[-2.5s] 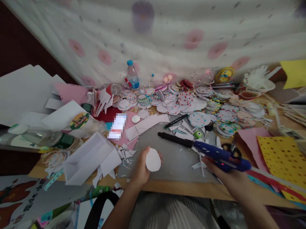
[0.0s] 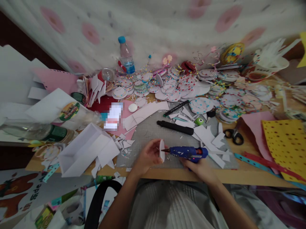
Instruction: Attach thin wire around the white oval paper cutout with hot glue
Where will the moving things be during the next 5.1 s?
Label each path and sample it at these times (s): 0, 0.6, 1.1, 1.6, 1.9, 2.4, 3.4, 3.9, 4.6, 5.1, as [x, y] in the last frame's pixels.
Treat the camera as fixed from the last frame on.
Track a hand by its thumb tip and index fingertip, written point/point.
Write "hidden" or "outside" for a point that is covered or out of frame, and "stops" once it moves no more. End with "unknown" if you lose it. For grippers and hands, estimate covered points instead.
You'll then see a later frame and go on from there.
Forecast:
white oval paper cutout: [162, 150] [162, 151] [162, 151] [162, 151] [162, 151] [162, 152] [159, 151] [159, 151] [157, 149] [155, 148]
blue hot glue gun: [188, 153] [188, 153] [188, 151] [188, 149] [189, 148] [188, 147] stops
left hand: [162, 161]/[162, 141] [162, 162]/[162, 140] [161, 162]/[162, 141] [160, 163]/[162, 140] [160, 163]/[162, 140] [160, 163]/[163, 140] [155, 159]/[162, 141] [151, 158]/[159, 141] [150, 155]/[157, 140] [147, 153]/[156, 139]

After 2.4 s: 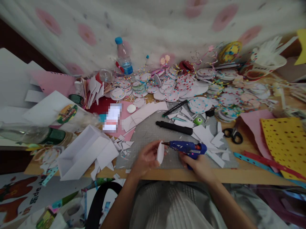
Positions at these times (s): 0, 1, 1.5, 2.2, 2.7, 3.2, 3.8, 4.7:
white oval paper cutout: [161, 153] [158, 152] [158, 152] [156, 150] [154, 149] [152, 149] [150, 147] [151, 147]
left hand: [159, 164]/[162, 141] [154, 161]/[160, 142] [150, 159]/[158, 142] [148, 156]/[156, 141] [146, 154]/[155, 140] [144, 153]/[153, 139] [142, 152]/[153, 136] [144, 152]/[152, 136]

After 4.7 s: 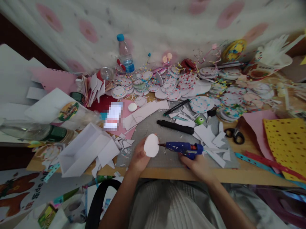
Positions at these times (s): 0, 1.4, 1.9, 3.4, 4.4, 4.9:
white oval paper cutout: [152, 146] [119, 160] [122, 153] [126, 146] [153, 156] [155, 164]
blue hot glue gun: [184, 148] [239, 145] [230, 145] [236, 144] stops
thin wire: hidden hidden hidden hidden [194, 174] [186, 195]
left hand: [145, 150]/[153, 135] [104, 166]/[124, 146] [108, 154]/[127, 144] [111, 145]/[134, 136] [150, 174]/[151, 141] [146, 175]/[161, 149]
right hand: [182, 157]/[186, 162] [235, 155]/[241, 147] [233, 152]/[233, 143] [183, 155]/[184, 158] [185, 181]/[176, 186] [186, 193]/[173, 202]

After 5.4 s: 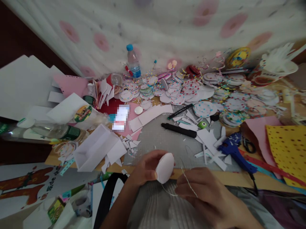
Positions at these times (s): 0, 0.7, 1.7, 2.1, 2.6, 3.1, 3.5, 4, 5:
white oval paper cutout: [165, 168] [167, 168] [166, 164] [169, 162] [167, 161] [167, 163] [168, 163] stops
left hand: [156, 176]/[171, 154] [158, 178]/[172, 154] [164, 188]/[164, 148] [174, 184]/[164, 151] [171, 175]/[160, 157] [171, 176]/[161, 160] [173, 180]/[162, 160] [173, 182]/[162, 158] [173, 179]/[164, 153]

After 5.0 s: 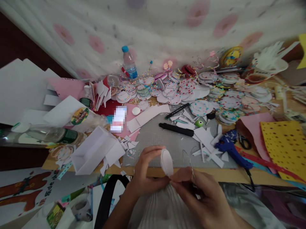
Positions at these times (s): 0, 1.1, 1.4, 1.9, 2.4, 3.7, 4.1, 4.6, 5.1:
white oval paper cutout: [167, 163] [167, 162] [166, 160] [163, 159] [160, 160] [165, 171] [166, 171] [165, 168] [160, 161]
thin wire: [182, 183] [183, 178] [181, 173] [179, 169] [164, 168] [177, 164] [179, 167] [177, 169] [170, 181]
left hand: [171, 179]/[161, 153] [173, 182]/[161, 151] [173, 181]/[158, 149] [171, 178]/[155, 148] [162, 173]/[156, 153] [171, 190]/[156, 160] [174, 192]/[157, 160] [173, 188]/[157, 157] [171, 185]/[153, 148]
right hand: [174, 184]/[172, 186] [179, 182]/[176, 182] [178, 179]/[169, 177] [178, 178]/[172, 172] [202, 163]/[191, 151] [191, 177]/[172, 158] [186, 178]/[171, 162] [179, 175]/[167, 160] [174, 170]/[165, 156]

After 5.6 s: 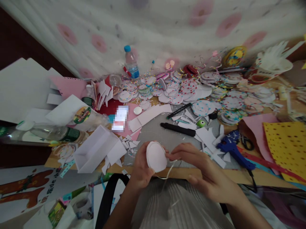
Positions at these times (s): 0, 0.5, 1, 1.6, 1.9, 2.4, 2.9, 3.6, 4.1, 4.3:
white oval paper cutout: [156, 157] [157, 157] [157, 161] [164, 159] [167, 163] [166, 166] [167, 168] [168, 170] [169, 173] [169, 173]
thin wire: [167, 176] [162, 189] [165, 181] [177, 179] [178, 190] [180, 195] [182, 205] [183, 208] stops
left hand: [154, 173]/[155, 144] [150, 169]/[158, 145] [151, 177]/[158, 145] [170, 178]/[159, 144] [172, 185]/[163, 146] [169, 191]/[163, 149] [172, 195]/[165, 151] [170, 200]/[166, 154] [170, 208]/[166, 158] [170, 207]/[167, 158]
right hand: [186, 180]/[169, 160] [182, 181]/[169, 163] [181, 178]/[171, 161] [174, 175]/[175, 157] [178, 178]/[170, 161] [180, 181]/[169, 163] [180, 182]/[167, 168] [182, 185]/[168, 169] [181, 187]/[167, 169] [181, 188]/[168, 169]

